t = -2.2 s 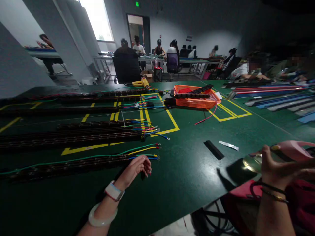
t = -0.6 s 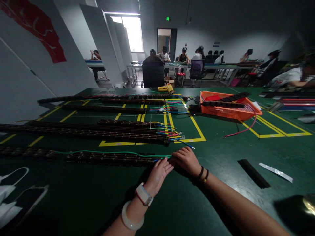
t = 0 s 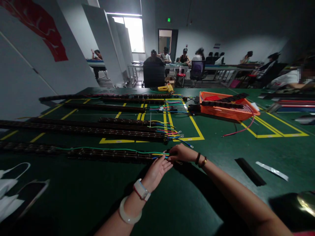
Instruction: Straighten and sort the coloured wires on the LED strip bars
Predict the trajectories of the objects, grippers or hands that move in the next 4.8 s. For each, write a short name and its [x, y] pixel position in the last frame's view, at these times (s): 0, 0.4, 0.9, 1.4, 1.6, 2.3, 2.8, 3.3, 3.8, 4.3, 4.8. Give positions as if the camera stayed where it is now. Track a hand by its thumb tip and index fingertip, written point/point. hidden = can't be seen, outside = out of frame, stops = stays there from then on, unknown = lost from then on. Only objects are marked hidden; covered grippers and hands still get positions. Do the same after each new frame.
bunch of coloured wires: [160, 155] [157, 156] [157, 156] [156, 156] [157, 156] [167, 160] [167, 158] stops
right hand: [168, 159]/[170, 158] [169, 158]/[172, 158] [167, 160]/[171, 159] [167, 166]/[163, 158] [173, 165]/[168, 157] [180, 176]/[185, 182] [185, 152]/[188, 156] [179, 146]/[184, 150] [182, 164]/[187, 171] [182, 161]/[189, 170] [178, 151]/[184, 157]

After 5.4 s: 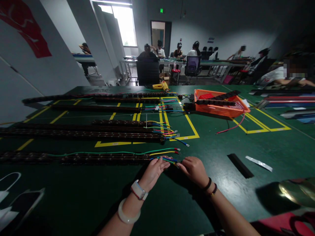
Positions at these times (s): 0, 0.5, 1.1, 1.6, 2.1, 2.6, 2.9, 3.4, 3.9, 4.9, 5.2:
bunch of coloured wires: [166, 158] [165, 156] [164, 155] [165, 156] [165, 155] [164, 155] [164, 155] [164, 155] [161, 155] [156, 156] [154, 156]
left hand: [164, 158]/[166, 160] [164, 157]/[168, 160] [163, 157]/[167, 160] [164, 157]/[167, 161] [167, 159]/[172, 167] [172, 164]/[174, 177] [171, 164]/[174, 176] [171, 163]/[174, 176] [171, 163]/[173, 176] [166, 160]/[170, 161] [161, 155]/[165, 156]
right hand: [178, 164]/[184, 169] [176, 158]/[181, 163] [174, 154]/[178, 158] [174, 167]/[182, 169] [176, 161]/[182, 168] [174, 163]/[180, 169] [174, 163]/[181, 169] [194, 146]/[196, 156] [171, 158]/[172, 149] [163, 156]/[166, 157] [163, 156]/[165, 157]

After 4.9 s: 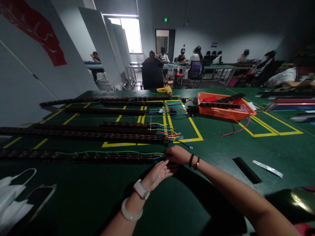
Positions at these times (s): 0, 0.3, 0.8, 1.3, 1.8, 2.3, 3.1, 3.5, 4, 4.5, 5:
bunch of coloured wires: [159, 157] [157, 157] [158, 157] [158, 157] [157, 157] [168, 160] [169, 161] [169, 159] stops
left hand: [169, 161]/[173, 162] [164, 156]/[168, 157] [165, 156]/[170, 157] [166, 157]/[170, 157] [165, 157]/[166, 158] [164, 156]/[169, 156] stops
right hand: [167, 158]/[169, 158] [166, 158]/[168, 159] [167, 159]/[170, 161] [167, 159]/[171, 160] [167, 163]/[164, 159] [183, 167]/[186, 167] [183, 173]/[185, 172] [183, 167]/[188, 173] [178, 147]/[183, 150] [182, 159]/[188, 165] [183, 156]/[188, 163]

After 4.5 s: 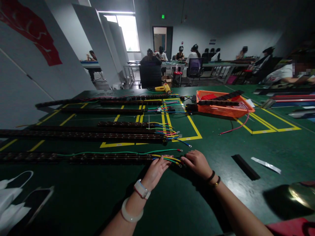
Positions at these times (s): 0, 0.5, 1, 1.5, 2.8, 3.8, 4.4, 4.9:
left hand: [164, 156]/[168, 156] [164, 156]/[168, 157] [164, 156]/[168, 158] [165, 157]/[168, 158] [164, 157]/[168, 160] [172, 162]/[176, 176] stops
right hand: [181, 158]/[188, 163] [182, 154]/[187, 161] [180, 155]/[187, 160] [177, 172]/[183, 171] [177, 171]/[183, 172] [176, 165]/[183, 169] [193, 148]/[197, 159] [191, 149]/[195, 159]

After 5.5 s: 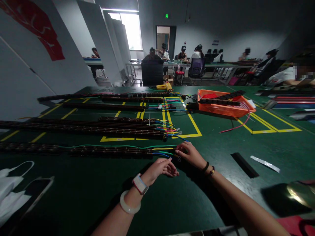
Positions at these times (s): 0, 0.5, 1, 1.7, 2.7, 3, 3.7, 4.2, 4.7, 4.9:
bunch of coloured wires: [164, 151] [158, 151] [158, 151] [155, 151] [167, 156] [167, 156] [167, 153] stops
left hand: [172, 158]/[176, 169] [168, 157]/[174, 161] [167, 154]/[172, 157] [163, 151]/[167, 152] [161, 150]/[166, 151] [162, 151]/[166, 151] stops
right hand: [176, 151]/[177, 151] [165, 155]/[165, 150] [166, 153]/[169, 154] [163, 152]/[167, 154] [184, 171]/[182, 170] [186, 167]/[180, 165] [182, 153]/[180, 150] [179, 145]/[176, 142] [180, 171]/[187, 167] [181, 158]/[187, 162]

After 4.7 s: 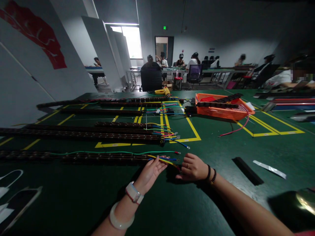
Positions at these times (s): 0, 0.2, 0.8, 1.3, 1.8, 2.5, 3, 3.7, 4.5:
bunch of coloured wires: [164, 160] [165, 159] [164, 158] [163, 159] [163, 159] [163, 159] [162, 159] [156, 156] [153, 158]
left hand: [161, 157]/[163, 157] [160, 157]/[164, 157] [160, 158]/[163, 159] [161, 157]/[164, 158] [162, 159]/[165, 163] [163, 159]/[167, 163] [171, 167]/[176, 183] [169, 166]/[175, 183] [164, 162]/[170, 163]
right hand: [178, 178]/[186, 174] [178, 164]/[185, 168] [178, 154]/[184, 160] [175, 172]/[179, 171] [175, 158]/[180, 160] [174, 168]/[180, 170] [172, 173]/[178, 174] [164, 159]/[163, 149] [163, 159]/[165, 160]

